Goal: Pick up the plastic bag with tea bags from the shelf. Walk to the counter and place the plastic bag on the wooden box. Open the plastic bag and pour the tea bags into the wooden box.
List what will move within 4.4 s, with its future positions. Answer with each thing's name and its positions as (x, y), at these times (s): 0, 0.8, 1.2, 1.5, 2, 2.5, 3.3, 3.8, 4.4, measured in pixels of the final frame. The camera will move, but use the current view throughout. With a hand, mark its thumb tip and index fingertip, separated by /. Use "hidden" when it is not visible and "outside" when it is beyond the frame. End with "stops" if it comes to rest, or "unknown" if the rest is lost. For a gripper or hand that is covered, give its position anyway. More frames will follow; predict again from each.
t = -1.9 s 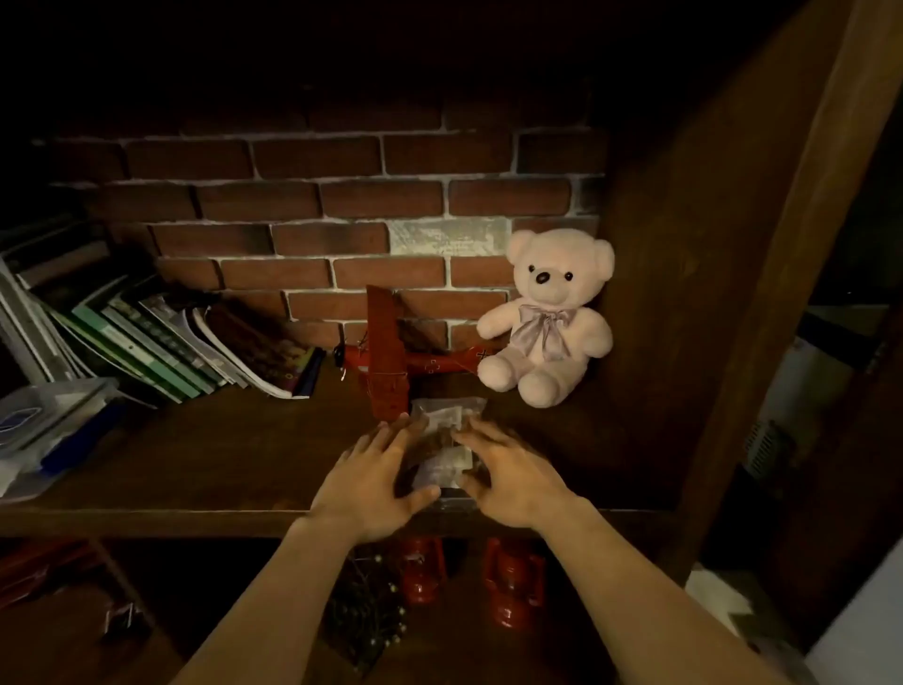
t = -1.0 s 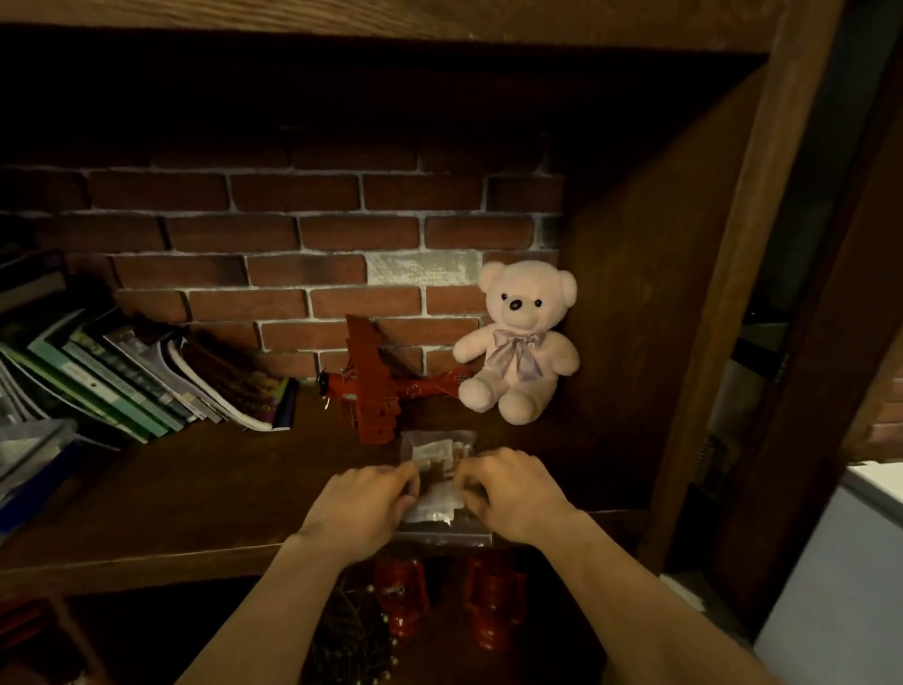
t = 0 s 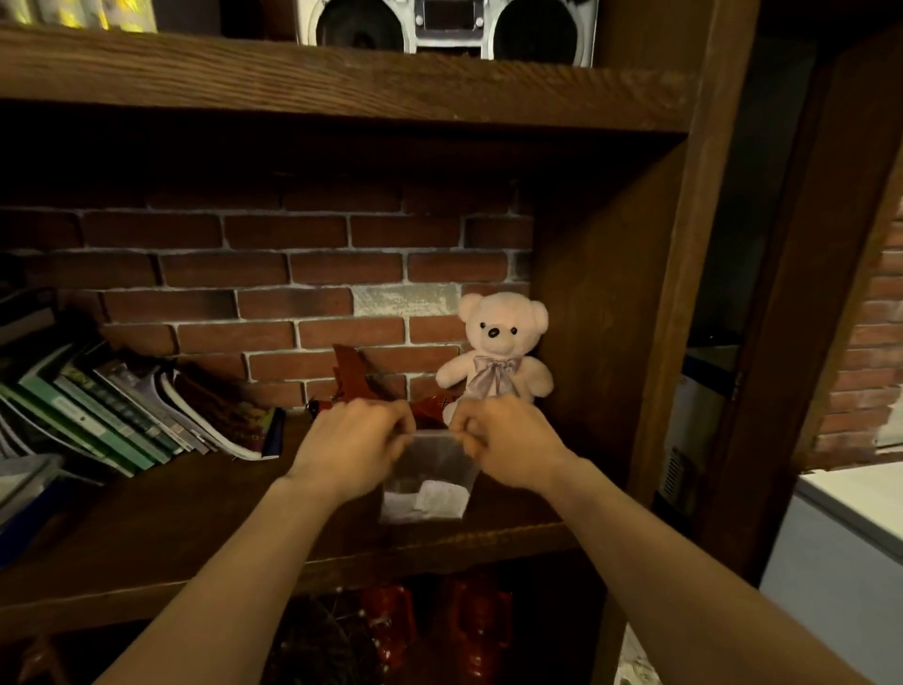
clear plastic zip bag: (429, 480) (712, 591) outside hidden hidden hidden hidden hidden hidden
bunch of orange and white tea bags: (427, 501) (703, 624) outside hidden hidden hidden hidden hidden hidden
left hand: (410, 433)/(414, 431) (685, 506)/(695, 506) outside unknown
right hand: (471, 434)/(457, 436) (789, 540)/(760, 526) outside unknown

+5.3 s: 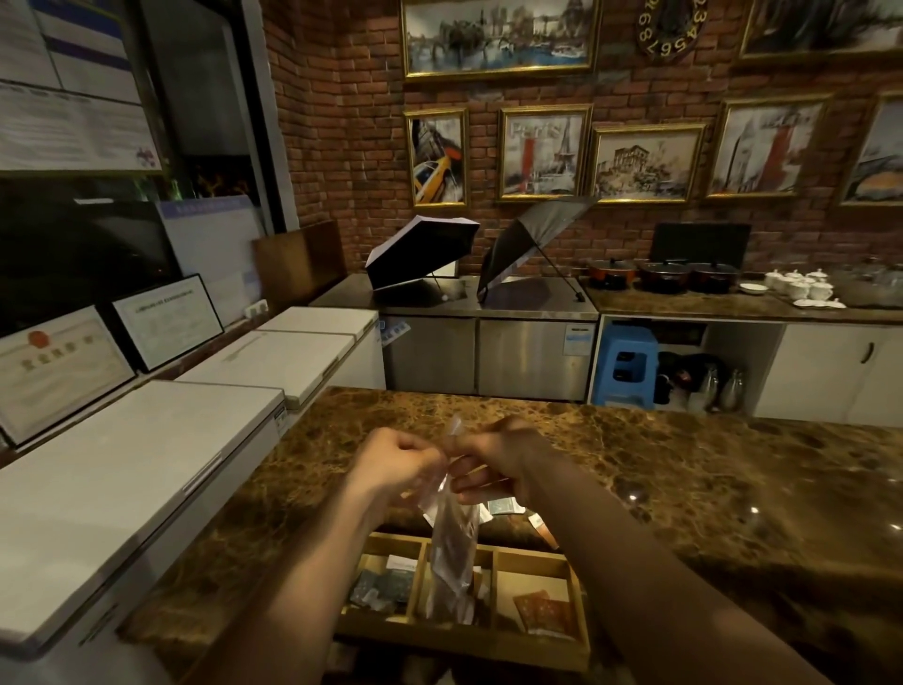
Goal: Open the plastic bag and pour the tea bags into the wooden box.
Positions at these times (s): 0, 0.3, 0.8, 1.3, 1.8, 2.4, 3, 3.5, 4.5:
clear plastic zip bag: (451, 530) (454, 526) (463, 526) (464, 518) (463, 503) (473, 493) (509, 549) (515, 550) (467, 542)
bunch of orange and white tea bags: (451, 568) (455, 559) (465, 561) (469, 558) (459, 551) (495, 530) (510, 535) (505, 528) (468, 516)
left hand: (441, 459)/(448, 459) (458, 467)/(458, 458) (463, 466)/(465, 468) (412, 436)/(408, 444) (438, 415)/(443, 426) (419, 431)/(415, 441) (494, 548)/(517, 482) (520, 557)/(517, 510) (477, 518)/(473, 500)
right hand: (444, 450)/(450, 463) (456, 455)/(456, 465) (474, 451)/(465, 466) (509, 438)/(506, 460) (497, 530)/(503, 473) (496, 551)/(499, 519) (521, 561)/(519, 505) (507, 537)/(508, 480) (497, 504)/(500, 512)

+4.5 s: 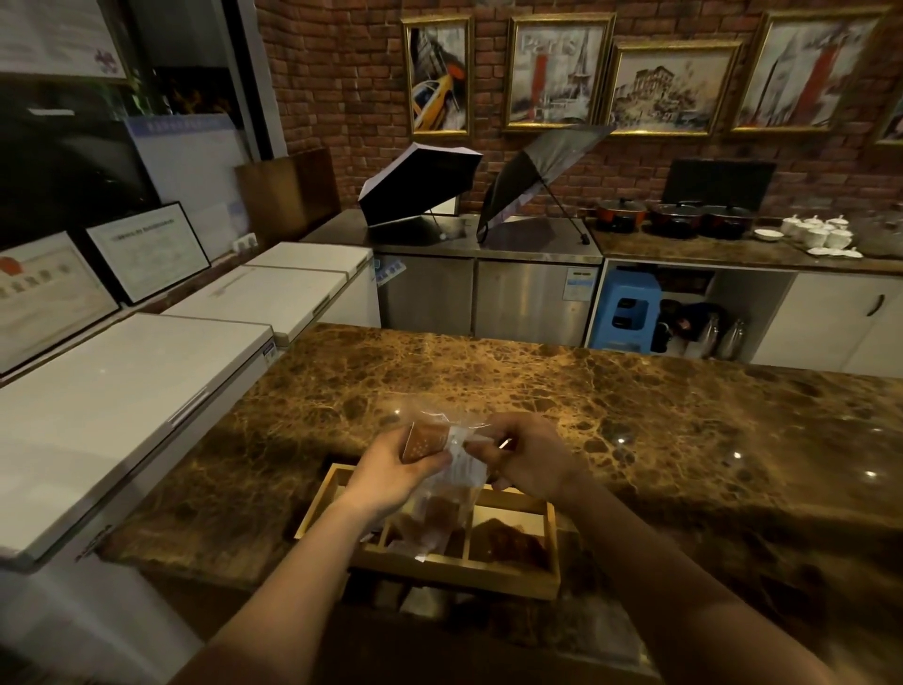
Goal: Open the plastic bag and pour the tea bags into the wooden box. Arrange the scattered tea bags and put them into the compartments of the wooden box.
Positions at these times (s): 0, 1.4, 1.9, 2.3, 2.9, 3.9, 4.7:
clear plastic zip bag: (440, 477) (471, 425) (527, 461) (514, 460) (519, 414) (677, 523) (687, 523)
bunch of orange and white tea bags: (440, 452) (467, 389) (488, 524) (488, 524) (488, 524) (488, 524) (449, 522)
left hand: (451, 454)/(448, 437) (481, 393)/(475, 383) (503, 437)/(516, 429) (495, 430)/(497, 426) (479, 424)/(481, 417) (466, 480)/(463, 457) (415, 502)/(417, 481)
right hand: (473, 441)/(476, 449) (502, 377)/(501, 380) (564, 426)/(571, 431) (554, 421)/(556, 427) (564, 384)/(565, 383) (706, 499)/(735, 492) (488, 525)/(482, 508)

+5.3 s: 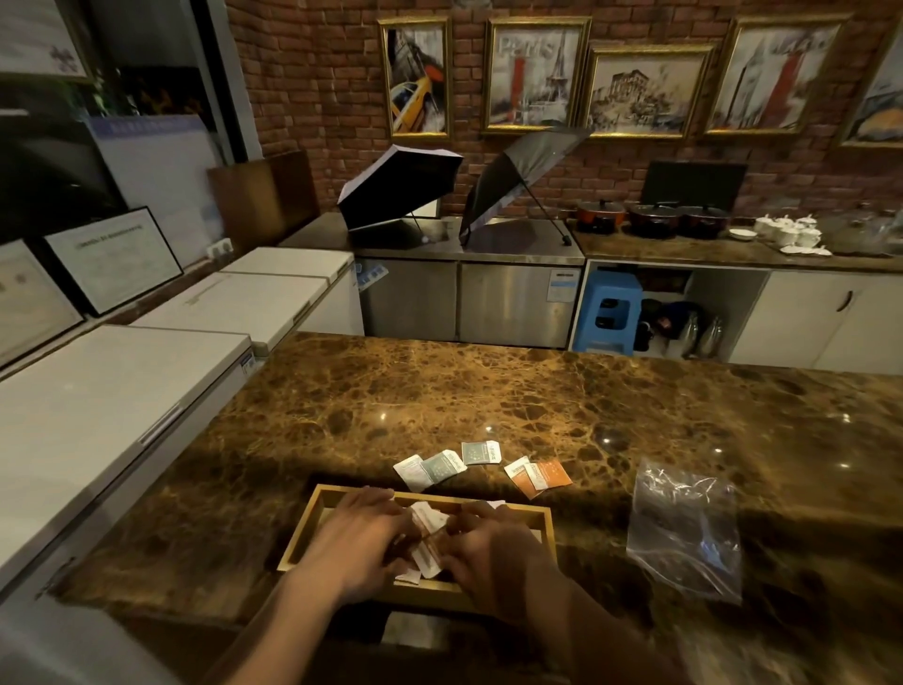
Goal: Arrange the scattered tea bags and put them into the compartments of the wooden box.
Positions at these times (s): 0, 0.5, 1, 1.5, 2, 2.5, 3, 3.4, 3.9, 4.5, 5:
bunch of orange and white tea bags: (426, 541) (456, 544) (501, 542) (511, 550) hidden hidden hidden hidden hidden hidden hidden
orange tea bag: (523, 477) (523, 477) (523, 477) (523, 477) (523, 477) (527, 477) (540, 487) (458, 426) (432, 546) (421, 548) (421, 548)
orange tea bag: (549, 475) (549, 475) (549, 475) (549, 475) (546, 477) (545, 487) (560, 504) (525, 478) (493, 566) stops
left hand: (413, 560)/(424, 518) (433, 521)/(443, 493) (495, 525)/(504, 488) (507, 491)/(505, 493) (518, 503)/(510, 507) (533, 480)/(528, 462) (529, 474)/(535, 478) (464, 425)/(471, 419) (431, 537)/(437, 505) (429, 465)/(426, 457) (420, 463)/(424, 467)
right hand: (443, 555)/(439, 542) (494, 527)/(485, 506) (504, 550)/(493, 517) (517, 563)/(523, 550) (553, 483)/(546, 466) (552, 493)/(541, 467) (578, 488)/(565, 480) (538, 466)/(524, 455) (491, 521)/(482, 502) (490, 469)/(489, 459) (470, 455)/(464, 444)

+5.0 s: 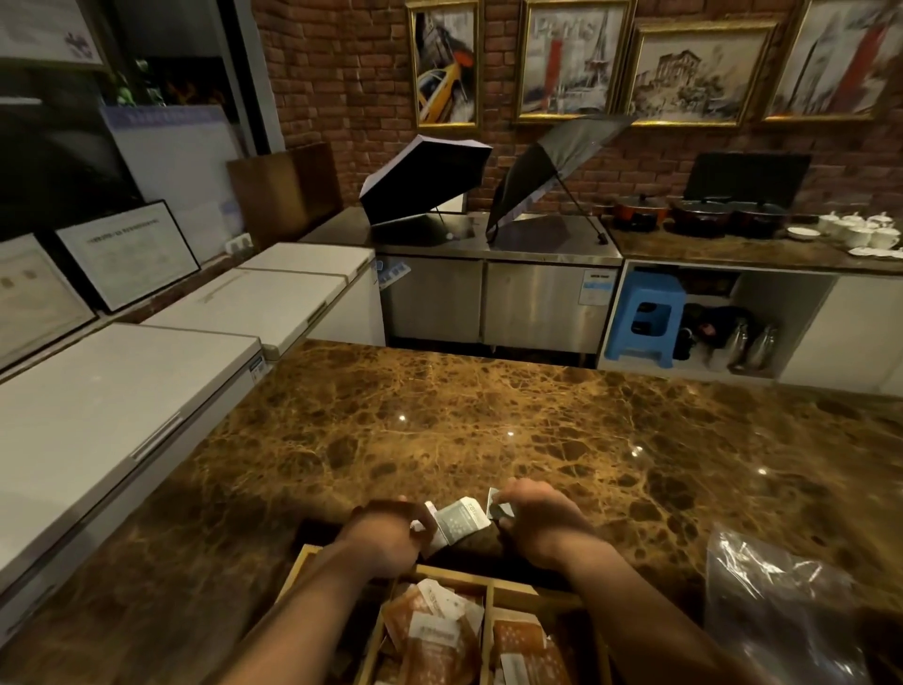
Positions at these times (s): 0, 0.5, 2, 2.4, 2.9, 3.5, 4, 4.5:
pale green and white tea bag: (426, 527) (400, 507) (344, 561) (329, 617) (323, 637) hidden hidden hidden
green tea bag: (461, 518) (461, 518) (360, 519) (376, 525) (367, 572) (344, 591) (364, 611) (357, 625)
green tea bag: (499, 504) (502, 494) (366, 513) (383, 519) (377, 562) hidden hidden hidden
left hand: (433, 520)/(437, 522) (393, 502)/(406, 496) (337, 564)/(343, 502) (313, 607)/(308, 580) (314, 610)/(302, 602) (318, 590)/(324, 570) (351, 644)/(346, 618) (343, 631)/(361, 603)
right hand: (495, 511)/(487, 494) (498, 497)/(499, 479) (347, 530)/(346, 509) (374, 539)/(362, 505) (378, 564)/(362, 536) (375, 546)/(365, 532) (403, 540)/(406, 533) (422, 538)/(423, 533)

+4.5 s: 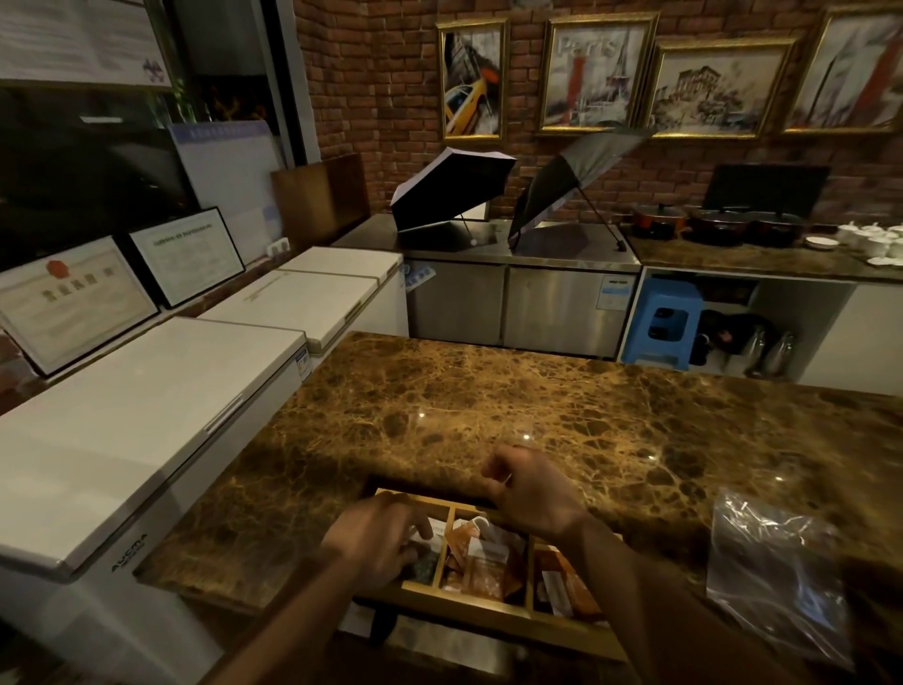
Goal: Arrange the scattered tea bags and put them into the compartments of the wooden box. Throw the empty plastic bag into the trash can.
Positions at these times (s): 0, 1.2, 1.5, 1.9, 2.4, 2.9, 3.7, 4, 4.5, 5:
clear plastic zip bag: (777, 573) (758, 572) (763, 573) (753, 577) (679, 470) (468, 470) outside outside outside outside
left hand: (420, 544)/(431, 526) (704, 537)/(681, 475) (783, 599)/(756, 537) (780, 633)/(764, 582) (752, 517)/(721, 432) (447, 469)/(442, 464) outside outside outside outside
right hand: (480, 476)/(480, 473) (811, 549)/(795, 525) (880, 596)/(853, 536) (843, 610)/(808, 574) (745, 465)/(741, 462) (522, 476)/(510, 445) outside outside outside outside

